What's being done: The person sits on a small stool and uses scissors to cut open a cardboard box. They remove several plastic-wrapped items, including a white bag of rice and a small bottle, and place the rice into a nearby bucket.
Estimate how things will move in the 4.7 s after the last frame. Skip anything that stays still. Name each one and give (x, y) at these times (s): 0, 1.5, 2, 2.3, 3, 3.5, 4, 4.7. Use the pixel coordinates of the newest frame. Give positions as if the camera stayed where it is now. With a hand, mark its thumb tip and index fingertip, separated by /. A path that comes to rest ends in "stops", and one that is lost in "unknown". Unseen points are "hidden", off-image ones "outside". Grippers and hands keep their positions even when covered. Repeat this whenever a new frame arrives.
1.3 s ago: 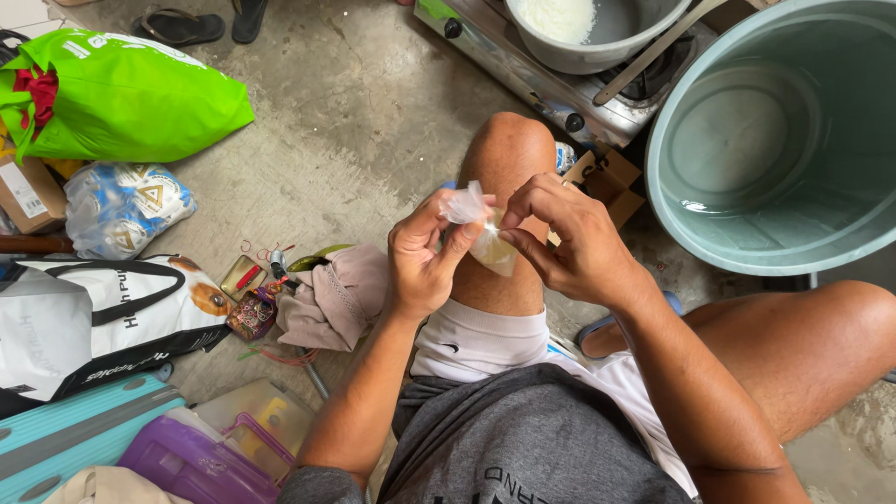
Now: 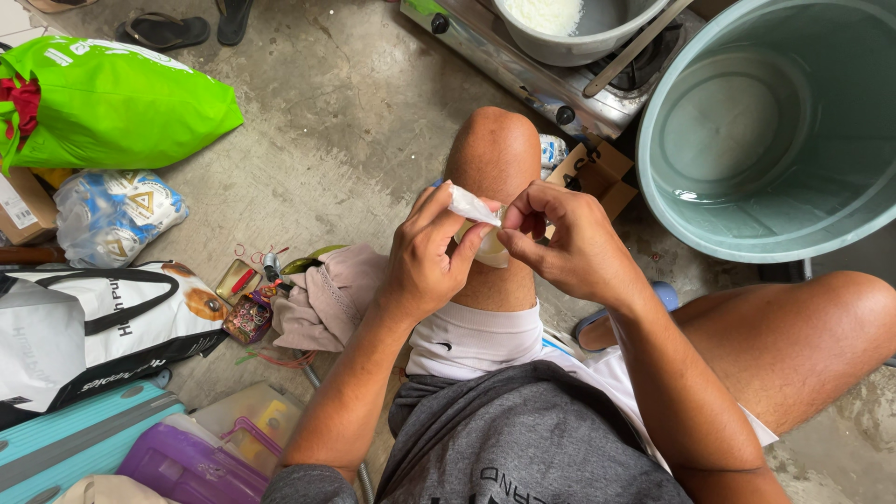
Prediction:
small clear plastic bag of yellow liquid: (486, 234) (494, 221) (497, 223) (498, 228) (494, 235) (495, 236) (500, 231) (506, 235)
left hand: (488, 225)/(492, 208) (501, 204)/(498, 197) (510, 213)/(507, 194) (511, 219)/(508, 206) (507, 220)/(495, 210) (511, 224)/(507, 218) (513, 214)/(508, 210) (521, 220)/(516, 213)
right hand: (502, 237)/(512, 230) (532, 217)/(537, 203) (528, 208)/(537, 200) (528, 217)/(543, 209) (513, 225)/(519, 215) (531, 242)/(533, 239) (538, 225)/(536, 220) (542, 239)/(536, 248)

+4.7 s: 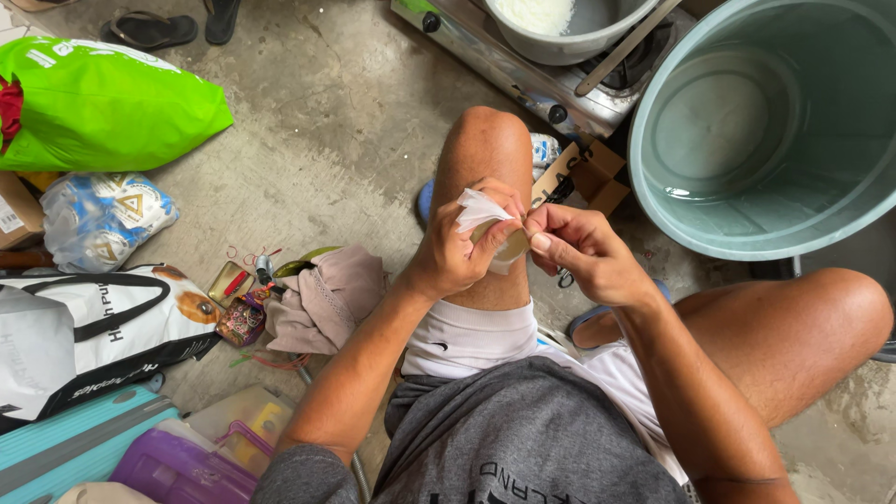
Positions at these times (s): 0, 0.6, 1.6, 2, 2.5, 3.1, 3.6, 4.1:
small clear plastic bag of yellow liquid: (501, 235) (490, 232) (463, 185) (445, 157) (519, 167) (546, 188) (554, 164) (553, 170)
left hand: (516, 221)/(510, 214) (486, 196)/(483, 198) (436, 134)/(455, 137) (394, 111)/(411, 115) (499, 107)/(518, 110) (541, 130)/(560, 126) (566, 160)/(566, 142) (555, 149)/(559, 141)
right hand: (537, 239)/(530, 248) (554, 224)/(558, 231) (520, 218)/(520, 214) (535, 245)/(539, 242) (556, 199)/(560, 198) (577, 202)/(585, 201) (580, 205)/(585, 208) (600, 185)/(591, 206)

